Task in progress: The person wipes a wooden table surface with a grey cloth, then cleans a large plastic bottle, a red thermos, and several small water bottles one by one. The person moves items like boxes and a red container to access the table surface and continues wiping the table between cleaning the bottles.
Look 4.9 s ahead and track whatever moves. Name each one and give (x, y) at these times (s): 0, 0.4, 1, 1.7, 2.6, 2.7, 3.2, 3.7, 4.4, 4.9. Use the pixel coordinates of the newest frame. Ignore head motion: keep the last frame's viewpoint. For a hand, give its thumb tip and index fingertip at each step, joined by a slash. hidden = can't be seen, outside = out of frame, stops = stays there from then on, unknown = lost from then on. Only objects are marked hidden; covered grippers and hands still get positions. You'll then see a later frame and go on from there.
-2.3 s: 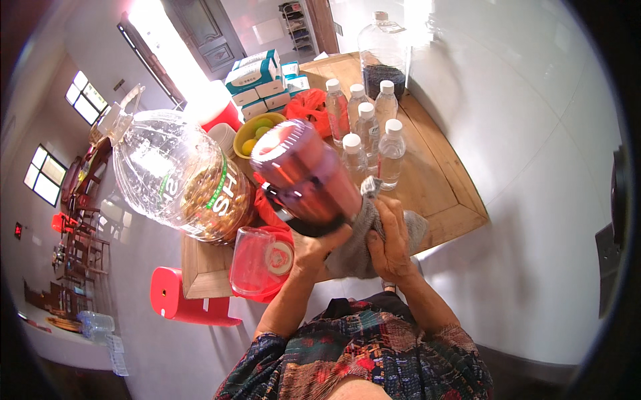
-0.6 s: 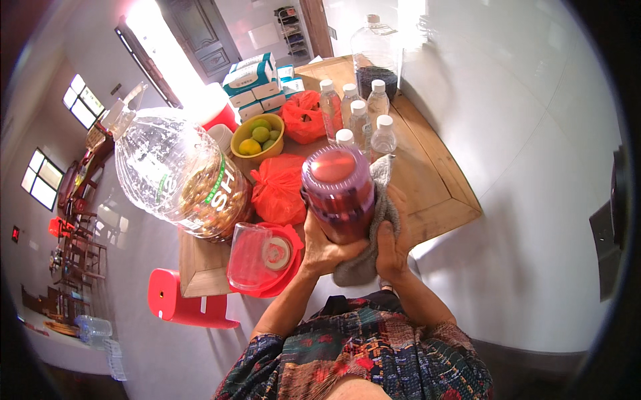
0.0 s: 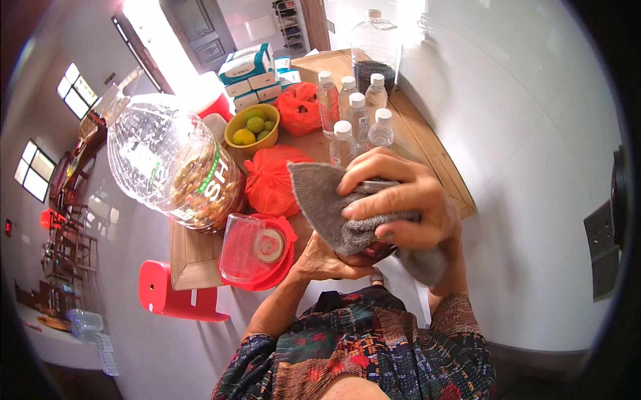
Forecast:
red thermos: (369, 250) (366, 214) (312, 197) (303, 180) (452, 116) (446, 103) (416, 75) (409, 71) stops
grey cloth: (346, 205) (396, 205) (377, 248) (393, 202) (386, 200) (387, 199) (385, 210) (384, 213) (377, 204) (394, 176)
small clear water bottle: (344, 147) (344, 147) (344, 147) (344, 147) (344, 147) (344, 147) (344, 147) (344, 147) (365, 107) (355, 136)
left hand: (370, 276)/(370, 228) (377, 257)/(359, 199) (324, 242)/(318, 169) (334, 206)/(295, 170) (402, 226)/(397, 196) (394, 226)/(391, 202) (378, 234)/(378, 222) (382, 238)/(377, 223) (365, 173)/(334, 147) (364, 179)/(339, 156)
right hand: (376, 236)/(357, 214) (396, 234)/(413, 192) (355, 226)/(344, 222) (369, 209)/(375, 181) (463, 111)/(476, 91) (452, 98)/(466, 80) (411, 68)/(430, 56) (403, 61)/(420, 51) (389, 191)/(385, 173) (394, 184)/(399, 171)

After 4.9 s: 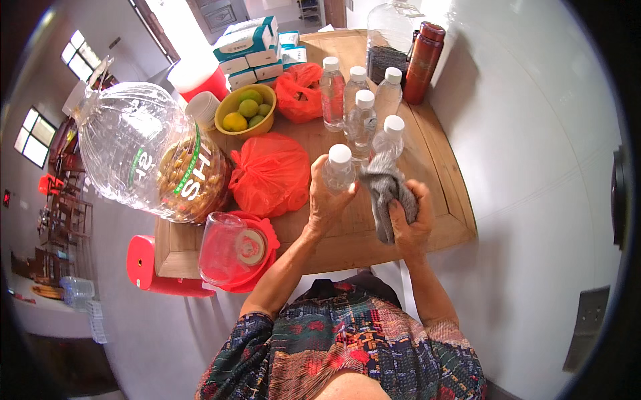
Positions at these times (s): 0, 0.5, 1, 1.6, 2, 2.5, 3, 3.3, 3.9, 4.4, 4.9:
grey cloth: (387, 195) (341, 173) (354, 219) (358, 243) (357, 240) (332, 219) (335, 228) (331, 262) (342, 243) (356, 240) (342, 268)
small clear water bottle: (339, 174) (339, 201) (337, 210) (345, 211) (340, 212) (333, 261) (292, 210) (297, 212) (318, 202) (326, 234) (287, 210)
left hand: (352, 186)/(326, 157) (357, 217)/(334, 182) (353, 223)/(334, 189) (358, 222)/(325, 177) (351, 224)/(335, 191) (309, 251)/(342, 233) (261, 214)/(304, 186) (272, 205)/(305, 175) (336, 228)/(315, 194) (353, 256)/(313, 201) (295, 221)/(282, 180)
right hand: (385, 203)/(393, 189) (346, 156)/(337, 158) (362, 209)/(357, 189) (362, 200)/(354, 196) (358, 229)/(360, 218) (329, 218)/(312, 204) (330, 235)/(347, 204) (351, 227)/(335, 213) (353, 250)/(357, 210) (349, 178)/(325, 178) (348, 228)/(329, 231)

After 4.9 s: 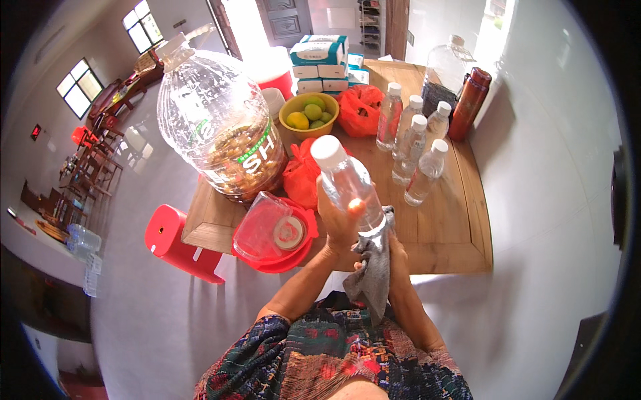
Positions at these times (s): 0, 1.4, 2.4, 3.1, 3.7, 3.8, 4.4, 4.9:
grey cloth: (373, 265) (361, 274) (390, 196) (384, 215) (378, 218) (377, 220) (381, 220) (393, 244)
small clear water bottle: (351, 188) (330, 200) (412, 256) (480, 146) (476, 129) stops
small clear water bottle: (426, 174) (426, 174) (426, 174) (426, 174) (426, 174) (426, 174) (426, 177) (391, 206)
left hand: (354, 199)/(343, 171) (305, 197)/(328, 164) (411, 275)/(426, 227) (395, 237)/(395, 222) (391, 237)/(388, 229) (391, 236)/(388, 228) (397, 234)/(390, 207) (406, 233)/(382, 190)
right hand: (387, 230)/(368, 230) (380, 238)/(358, 240) (422, 243)/(436, 219) (486, 125)/(494, 121) (481, 105)/(489, 102) (481, 103)/(491, 100) (423, 170)/(434, 152) (410, 197)/(421, 168)

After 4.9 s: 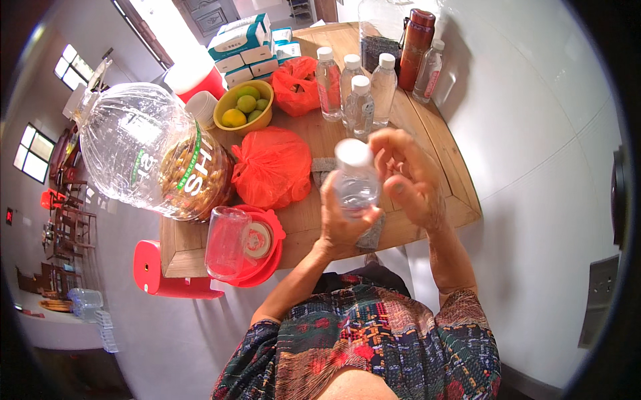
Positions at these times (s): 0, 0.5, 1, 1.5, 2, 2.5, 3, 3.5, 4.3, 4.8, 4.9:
grey cloth: (367, 228) (349, 215) (339, 187) (355, 217) (330, 228) (355, 200) (334, 249) (350, 236) (334, 222) (330, 252) (332, 256)
small clear water bottle: (356, 184) (293, 204) (332, 223) (337, 222) (332, 197) (349, 224) (293, 189) (294, 186) (320, 235) (273, 195) (280, 202)
left hand: (378, 212)/(339, 171) (303, 219)/(285, 186) (332, 226)/(316, 190) (349, 250)/(322, 205) (327, 225)/(302, 187) (326, 240)/(323, 203) (258, 214)/(280, 176) (293, 202)/(274, 172) (311, 246)/(314, 202) (232, 227)/(271, 169) (247, 244)/(268, 178)
right hand: (369, 180)/(376, 141) (338, 211)/(342, 191) (325, 156)/(346, 131) (332, 204)/(324, 177) (330, 224)/(344, 196) (352, 165)/(342, 151) (334, 241)/(349, 208) (331, 249)/(356, 219) (331, 214)/(328, 175) (349, 229)/(339, 210) (356, 215)/(330, 207)

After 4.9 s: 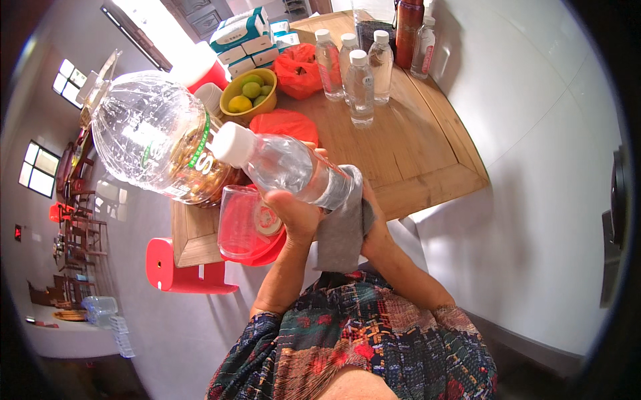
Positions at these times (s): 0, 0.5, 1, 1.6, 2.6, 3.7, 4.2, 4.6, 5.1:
grey cloth: (344, 225) (347, 214) (335, 181) (332, 205) (351, 233) (333, 231) (355, 183) (351, 158) (351, 158)
small clear water bottle: (288, 168) (303, 185) (351, 228) (341, 206) (306, 166) (266, 173) (275, 175) (313, 171) (428, 113)
left hand: (259, 200)/(276, 144) (281, 211)/(300, 167) (333, 229)/(349, 190) (336, 203)/(342, 177) (265, 167)/(288, 140) (233, 190)/(254, 150) (240, 187)/(261, 155) (303, 185)/(297, 149) (377, 147)/(375, 135)
right hand: (363, 181)/(337, 176) (337, 221)/(355, 191) (363, 193)/(336, 150) (338, 226)/(345, 222) (360, 197)/(346, 186) (334, 189)/(328, 188) (337, 170)/(343, 152) (328, 217)/(331, 160) (409, 136)/(421, 122)

